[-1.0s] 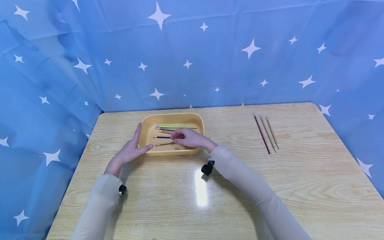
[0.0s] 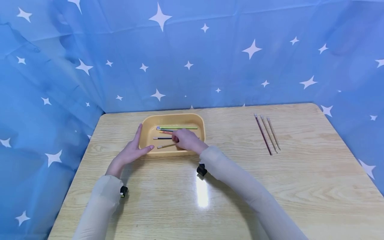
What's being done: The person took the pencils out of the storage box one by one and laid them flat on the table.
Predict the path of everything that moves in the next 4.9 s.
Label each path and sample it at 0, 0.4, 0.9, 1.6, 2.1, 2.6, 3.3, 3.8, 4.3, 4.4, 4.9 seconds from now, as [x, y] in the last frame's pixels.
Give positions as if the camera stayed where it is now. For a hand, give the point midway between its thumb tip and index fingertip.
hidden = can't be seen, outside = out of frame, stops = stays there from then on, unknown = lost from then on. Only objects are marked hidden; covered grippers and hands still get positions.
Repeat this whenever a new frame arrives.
natural wood pencil: [175, 144] [174, 143] [175, 144] [175, 139] [189, 134] [204, 129] [229, 130] [248, 131] [271, 133] [275, 133] [282, 133]
right hand: [179, 144] [177, 142] [175, 142] [176, 138] [187, 130] [204, 123] [230, 125] [250, 127] [274, 125] [278, 125] [284, 127]

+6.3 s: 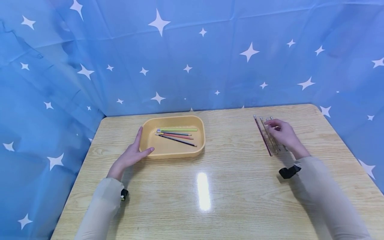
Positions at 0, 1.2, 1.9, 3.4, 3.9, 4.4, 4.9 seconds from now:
right hand: [271, 125] [222, 130] [190, 132] [178, 140] [180, 141] [179, 141] [178, 137]

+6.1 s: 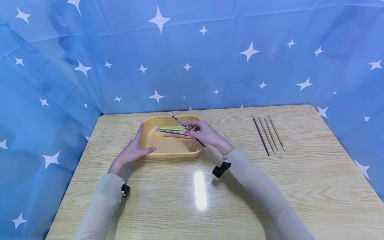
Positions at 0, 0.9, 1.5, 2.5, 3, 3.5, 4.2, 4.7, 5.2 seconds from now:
dark navy pencil: [187, 130] [220, 134] [242, 138] [255, 137] stops
right hand: [190, 130] [224, 133] [246, 136] [259, 133] [262, 133] [261, 133] [261, 134] [260, 134] [253, 129]

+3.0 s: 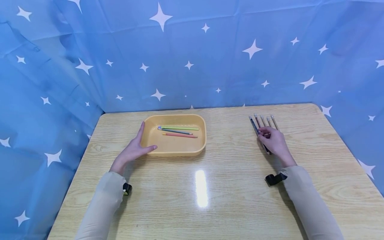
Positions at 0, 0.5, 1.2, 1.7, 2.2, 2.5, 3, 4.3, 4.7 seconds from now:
right hand: [264, 132] [263, 133] [263, 133] [262, 133] [256, 129] [245, 129] [226, 126] [183, 132] [179, 135]

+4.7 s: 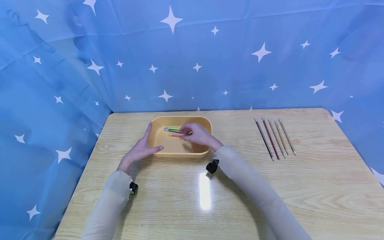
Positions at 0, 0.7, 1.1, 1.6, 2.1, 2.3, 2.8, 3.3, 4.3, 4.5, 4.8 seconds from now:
coral pink pencil: [186, 137] [188, 140] [189, 140] [189, 138] [189, 134] [188, 133] [190, 132] [199, 128] [226, 128] [232, 131] [242, 132]
right hand: [185, 136] [187, 139] [191, 139] [188, 137] [188, 132] [187, 131] [189, 128] [199, 125] [227, 125] [233, 127] [243, 128]

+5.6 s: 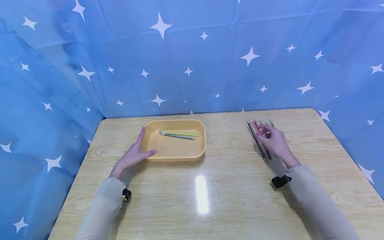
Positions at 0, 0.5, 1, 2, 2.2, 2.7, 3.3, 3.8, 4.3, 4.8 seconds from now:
coral pink pencil: [259, 135] [273, 136] [281, 137] stops
right hand: [262, 131] [275, 131] [283, 131] [286, 133] [286, 133] [283, 128] [254, 127] [231, 131] [214, 129] [201, 127]

